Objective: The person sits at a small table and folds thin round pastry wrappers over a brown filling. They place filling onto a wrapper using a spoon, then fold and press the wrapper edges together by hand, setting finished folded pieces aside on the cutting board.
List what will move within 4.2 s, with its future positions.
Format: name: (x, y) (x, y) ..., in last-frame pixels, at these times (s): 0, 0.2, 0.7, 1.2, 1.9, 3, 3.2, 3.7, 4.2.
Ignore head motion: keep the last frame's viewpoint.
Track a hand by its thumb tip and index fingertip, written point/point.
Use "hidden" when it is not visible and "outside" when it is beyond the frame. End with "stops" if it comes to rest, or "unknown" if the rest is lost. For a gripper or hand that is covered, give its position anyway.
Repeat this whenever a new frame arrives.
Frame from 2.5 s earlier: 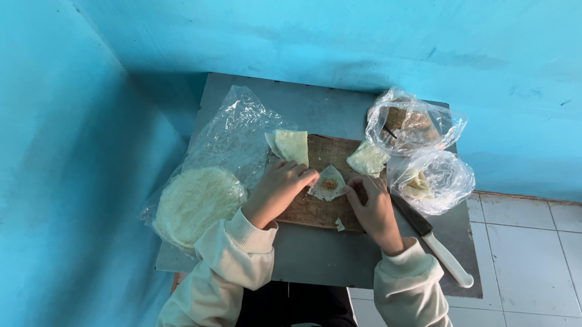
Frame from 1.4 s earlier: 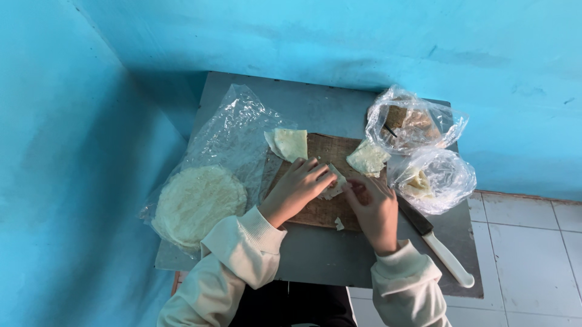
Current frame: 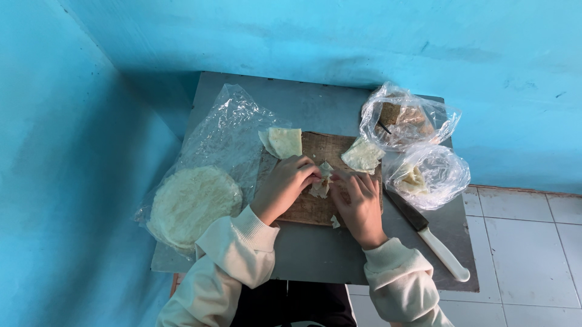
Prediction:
right hand: (332, 186)/(335, 172) (332, 186)/(336, 170) (335, 193)/(331, 176) (344, 188)/(350, 169) (355, 186)/(362, 165) (330, 197)/(334, 181) (332, 191)/(335, 180) (330, 189)/(333, 179) (334, 192)/(334, 181)

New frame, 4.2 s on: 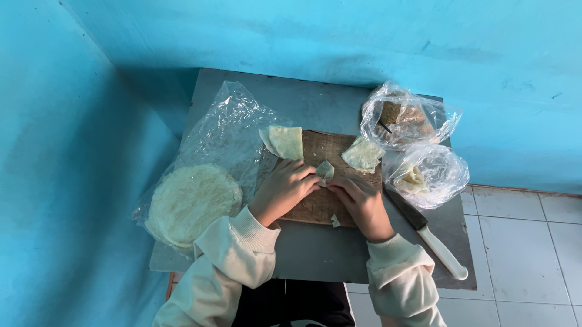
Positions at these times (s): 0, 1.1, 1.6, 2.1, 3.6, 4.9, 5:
left hand: (316, 188)/(314, 181) (308, 182)/(321, 172) (313, 181)/(322, 170) (317, 184)/(317, 173) (306, 181)/(314, 167) (315, 176)/(319, 165) (313, 175)/(319, 164)
right hand: (334, 191)/(334, 180) (332, 188)/(330, 176) (334, 184)/(331, 171) (332, 189)/(330, 175) (331, 180)/(332, 170) stops

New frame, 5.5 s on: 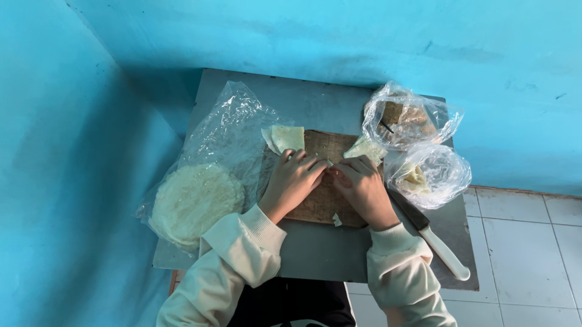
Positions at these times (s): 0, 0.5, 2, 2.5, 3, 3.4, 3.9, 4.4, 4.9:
left hand: (321, 174)/(324, 165) (318, 166)/(321, 161) (326, 168)/(325, 159) (325, 163)/(324, 155) (321, 163)/(321, 156) (318, 163)/(321, 155) (311, 161)/(320, 152) (319, 160)/(321, 150) (323, 162)/(323, 153)
right hand: (337, 178)/(337, 167) (339, 170)/(338, 164) (338, 170)/(336, 158) (339, 169)/(337, 158) (338, 166)/(336, 156) (339, 168)/(337, 156) (340, 165)/(335, 149) (340, 163)/(340, 150) (355, 180)/(354, 166)

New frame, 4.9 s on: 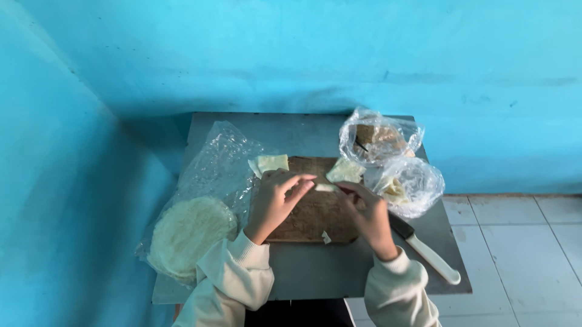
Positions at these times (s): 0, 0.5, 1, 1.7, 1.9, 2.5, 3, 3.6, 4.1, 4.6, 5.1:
pastry wrapper with brown filling: (326, 188) outside hidden hidden hidden hidden hidden hidden hidden hidden hidden
plain pastry wrapper wedge: hidden hidden hidden hidden hidden hidden (344, 171) (341, 173) (317, 191) (313, 198) (314, 198)
left hand: (310, 185)/(310, 177) (311, 188)/(308, 185) (311, 189)/(308, 187) (312, 190)/(307, 189) (312, 191)/(307, 189) (313, 188)/(308, 187) (315, 186)/(308, 187) (316, 186)/(310, 184) (311, 192)/(305, 186) (307, 196)/(302, 192) (299, 202)/(300, 193)
right hand: (344, 199)/(342, 186) outside/(375, 325) (356, 287)/(356, 283) (363, 287)/(363, 285) (368, 287)/(368, 285) (406, 247)/(403, 242) (357, 174)/(363, 168) (352, 175)/(357, 167) (329, 193)/(329, 186) (322, 202)/(328, 189) (407, 183)/(396, 174)

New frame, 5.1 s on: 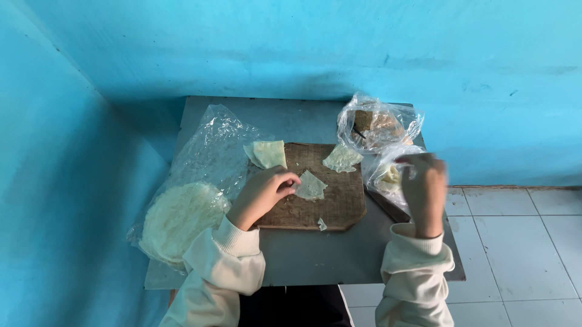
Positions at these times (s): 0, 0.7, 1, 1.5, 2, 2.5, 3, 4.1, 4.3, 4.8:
left hand: (295, 190)/(296, 181) (297, 191)/(292, 182) (296, 190)/(293, 181) (296, 182)/(296, 180) (294, 186)/(301, 183) (295, 185)/(300, 182) (295, 185)/(300, 182) (295, 184)/(301, 181) (295, 183)/(300, 181) (290, 167)/(297, 159)
right hand: (404, 172)/(393, 163) (420, 184)/(402, 174) (391, 169)/(377, 162) (335, 187)/(311, 171) (346, 183)/(323, 166) (336, 212)/(325, 186) (329, 215)/(324, 191) (414, 165)/(397, 177) (427, 163)/(401, 173) (371, 175)/(346, 171)

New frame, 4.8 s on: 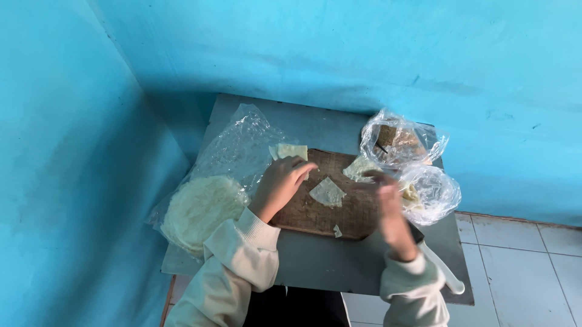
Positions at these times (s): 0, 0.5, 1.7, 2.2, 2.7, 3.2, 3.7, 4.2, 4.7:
left hand: (307, 172)/(315, 165) (311, 164)/(311, 158) (303, 185)/(314, 188) (305, 187)/(310, 191) (303, 184)/(309, 189) (304, 179)/(315, 179) (303, 177)/(314, 177) (301, 173)/(313, 170) (310, 188)/(312, 191)
right hand: (388, 189)/(362, 183) (326, 202)/(314, 194) (344, 198)/(329, 191) (312, 218)/(317, 191) (353, 191)/(360, 191) (430, 202)/(417, 191) (432, 199)/(418, 181) (329, 212)/(313, 193) (335, 217)/(322, 200)

